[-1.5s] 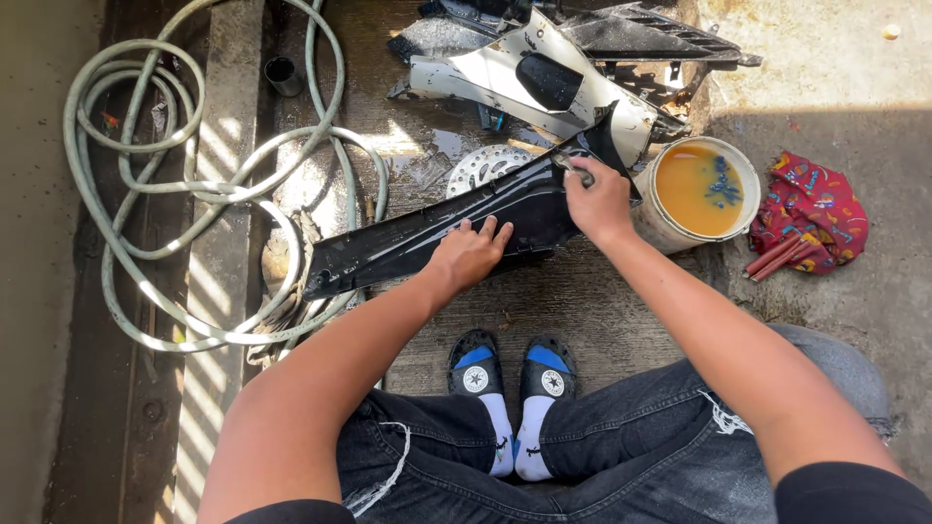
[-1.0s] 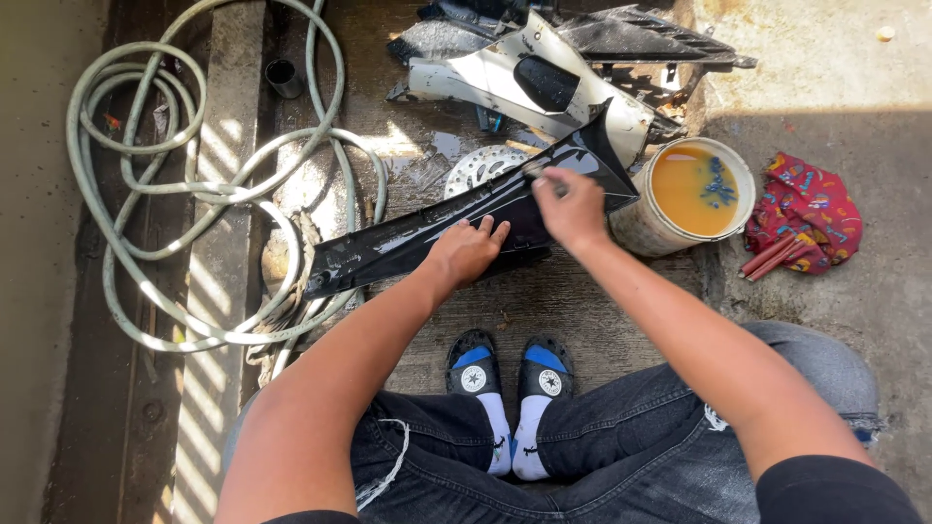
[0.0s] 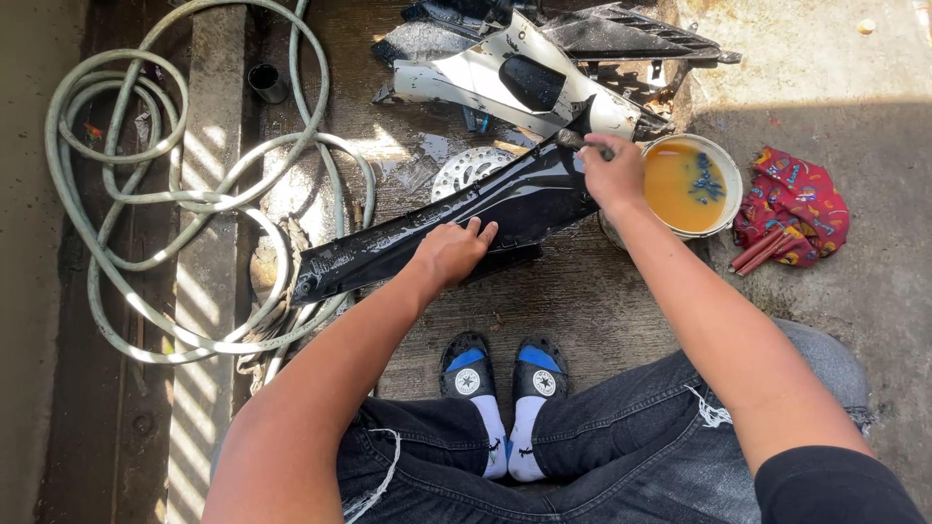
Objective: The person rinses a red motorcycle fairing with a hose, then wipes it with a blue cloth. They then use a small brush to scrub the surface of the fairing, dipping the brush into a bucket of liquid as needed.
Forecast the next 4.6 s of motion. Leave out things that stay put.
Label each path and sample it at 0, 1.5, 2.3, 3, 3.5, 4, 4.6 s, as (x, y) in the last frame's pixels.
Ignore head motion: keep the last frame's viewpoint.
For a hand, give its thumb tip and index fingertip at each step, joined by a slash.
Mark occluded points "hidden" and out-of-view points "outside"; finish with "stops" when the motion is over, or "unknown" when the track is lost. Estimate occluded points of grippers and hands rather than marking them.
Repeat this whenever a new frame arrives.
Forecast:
long black plastic fairing panel: (469, 211) (472, 209) (471, 211) (463, 215) (469, 213) (476, 210) (500, 196)
small dark-handled brush: (585, 144) (617, 124) (598, 159) (567, 175) (515, 201) (505, 196) (520, 189)
left hand: (471, 244)/(494, 224) (469, 245)/(491, 225) (492, 267)/(487, 224) (484, 272)/(485, 226) (444, 202)/(435, 179) (434, 195)/(435, 189) (479, 253)/(478, 224)
right hand: (588, 153)/(588, 141) (619, 125)/(608, 126) (604, 153)/(594, 160) (573, 172)/(562, 171) (520, 210)/(508, 201) (508, 206)/(501, 192) (518, 202)/(514, 184)

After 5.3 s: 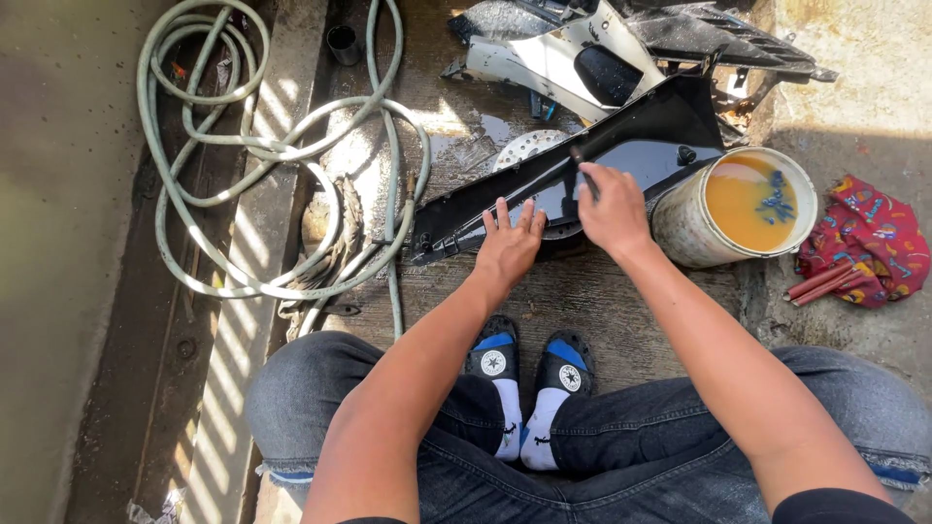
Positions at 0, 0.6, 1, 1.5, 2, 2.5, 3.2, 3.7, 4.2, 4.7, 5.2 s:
long black plastic fairing panel: (568, 179) (570, 168) (594, 170) (569, 179) (570, 177) (567, 179) (568, 178) (564, 178) (565, 166) (569, 177) (565, 168)
small dark-handled brush: (585, 172) (511, 201) (503, 209) (575, 206) (592, 205) (644, 178) (643, 188) (637, 186) (561, 189) (559, 203) (535, 193)
left hand: (524, 237)/(539, 212) (520, 237)/(529, 216) (517, 235)/(525, 218) (516, 231)/(535, 214) (511, 232)/(531, 216) (511, 234)/(531, 215) (511, 234)/(532, 214) (510, 235)/(530, 215) (517, 221)/(526, 210) (517, 237)/(520, 224) (538, 264)/(518, 220)
right hand: (585, 189)/(582, 170) (517, 214)/(505, 197) (512, 221)/(502, 210) (587, 216)/(572, 209) (604, 197)/(595, 204) (649, 174)/(640, 185) (650, 180)/(641, 192) (647, 178)/(636, 188) (573, 187)/(561, 185) (569, 193)/(559, 199) (539, 189)/(530, 195)

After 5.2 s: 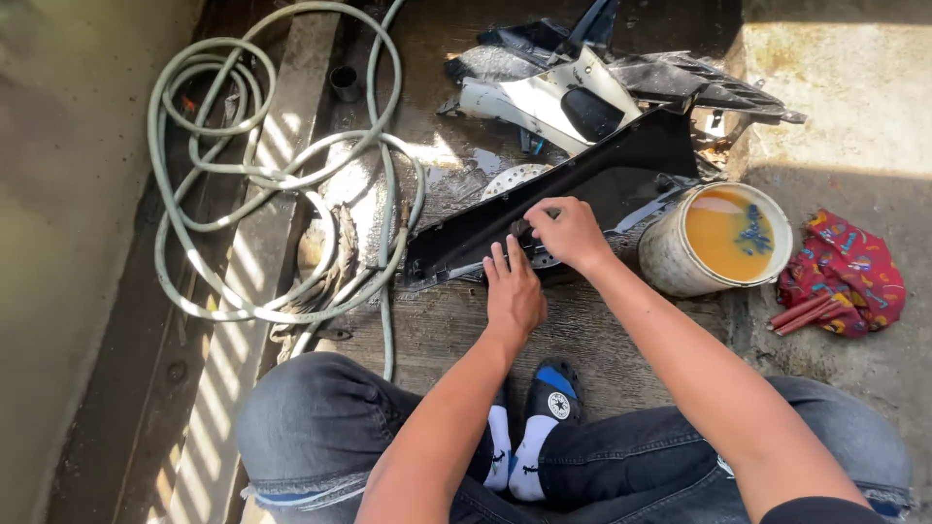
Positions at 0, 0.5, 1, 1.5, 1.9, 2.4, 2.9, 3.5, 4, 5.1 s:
long black plastic fairing panel: (561, 199) (579, 191) (582, 196) (561, 202) (574, 201) (576, 196) (587, 194) stops
small dark-handled brush: (532, 221) (464, 246) (503, 216) (500, 227) (484, 204) (457, 209) (444, 237) (461, 242) (437, 246) (437, 248)
left hand: (535, 291)/(516, 248) (549, 293)/(540, 268) (545, 297)/(527, 242) (488, 240)/(490, 224) (486, 220)/(485, 205) (462, 225)/(467, 217) (449, 253)/(457, 247) (464, 256)/(473, 251) (436, 261)/(447, 258) (435, 252)/(446, 253)
right hand: (536, 218)/(527, 223) (472, 239)/(457, 241) (504, 211)/(502, 218) (483, 234)/(491, 227) (529, 237)/(538, 198) (533, 228)/(549, 195) (498, 231)/(550, 184) stops

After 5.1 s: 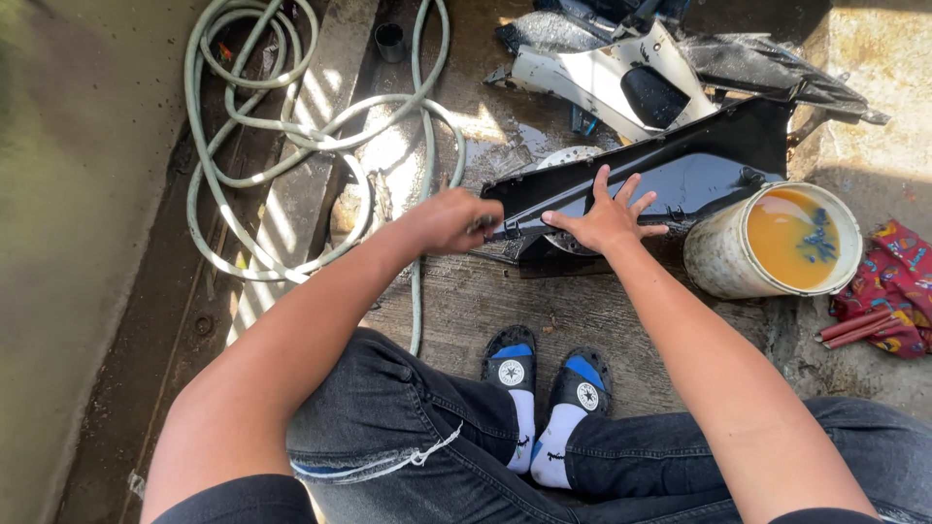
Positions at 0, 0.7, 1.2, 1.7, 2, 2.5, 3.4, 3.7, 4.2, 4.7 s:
small dark-handled brush: (481, 224) (526, 193) (535, 198) (553, 201) (582, 209) (579, 197) (538, 216) (510, 213) (523, 160) (514, 149)
left hand: (477, 228)/(490, 229) (513, 202)/(526, 197) (517, 198)/(536, 200) (547, 210)/(554, 199) (548, 207)/(557, 198) (557, 246)/(555, 213) (564, 251)/(566, 222) (557, 251)/(554, 235) (560, 241)/(574, 212) (564, 242)/(581, 211)
right hand: (544, 211)/(603, 167) (545, 212)/(603, 168) (544, 212)/(603, 168) (548, 215)/(603, 175) (562, 213)/(588, 170) (583, 192)/(576, 184) (535, 223)/(529, 212) (503, 226)/(496, 212) (514, 170)/(509, 163) (508, 151)/(506, 148)

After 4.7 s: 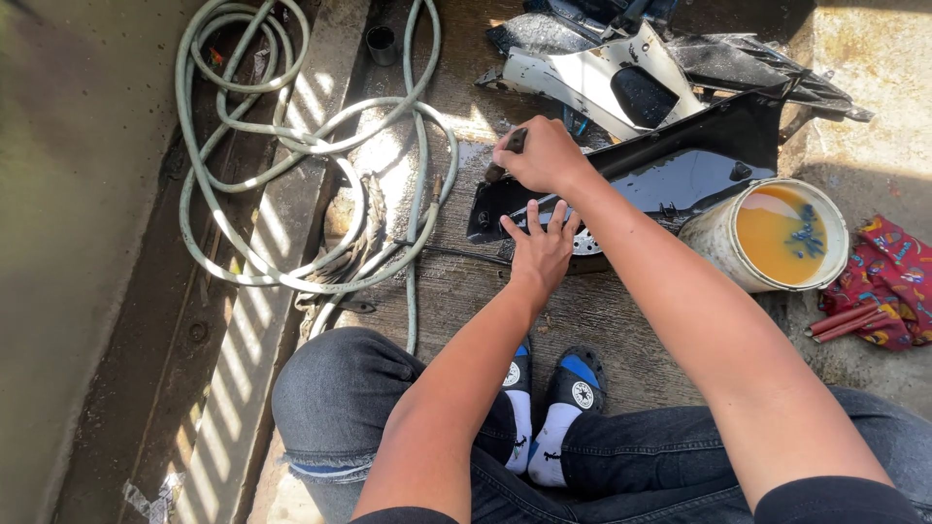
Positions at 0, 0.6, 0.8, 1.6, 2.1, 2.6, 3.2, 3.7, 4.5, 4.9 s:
small dark-handled brush: (507, 153) (551, 194) (588, 196) (567, 201) (632, 202) (630, 200) (620, 200) (664, 184) (729, 180) (711, 192)
left hand: (557, 245)/(573, 213) (555, 253)/(566, 221) (557, 254)/(571, 215) (558, 257)/(565, 224) (562, 266)/(571, 219) (554, 253)/(573, 219) (569, 273)/(571, 219) (567, 283)/(586, 223) stops
right hand: (500, 155)/(498, 153) (543, 198)/(533, 185) (586, 200)/(580, 188) (565, 205)/(555, 200) (632, 210)/(626, 203) (633, 201)/(624, 201) (621, 199)/(613, 199) (652, 189)/(644, 191) (716, 193)/(707, 199) (707, 188)/(701, 185)

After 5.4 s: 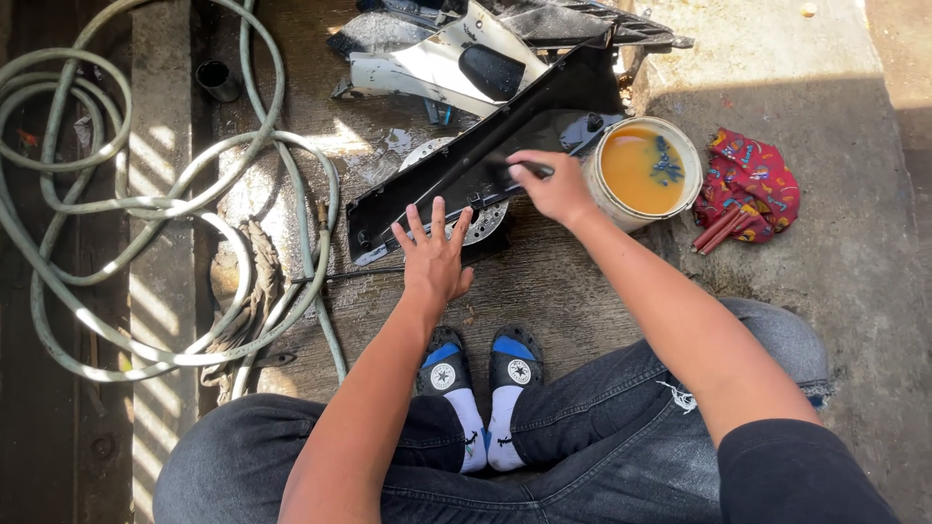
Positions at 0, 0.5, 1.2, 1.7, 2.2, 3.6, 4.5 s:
small dark-handled brush: (524, 167) (673, 105) (610, 124) (604, 118) (538, 138) (668, 149) (536, 136)
right hand: (516, 172)/(508, 163) (682, 97)/(675, 111) (605, 129)/(600, 124) (592, 124)/(586, 121) (534, 145)/(521, 137) (670, 146)/(666, 149) (542, 148)/(526, 136)

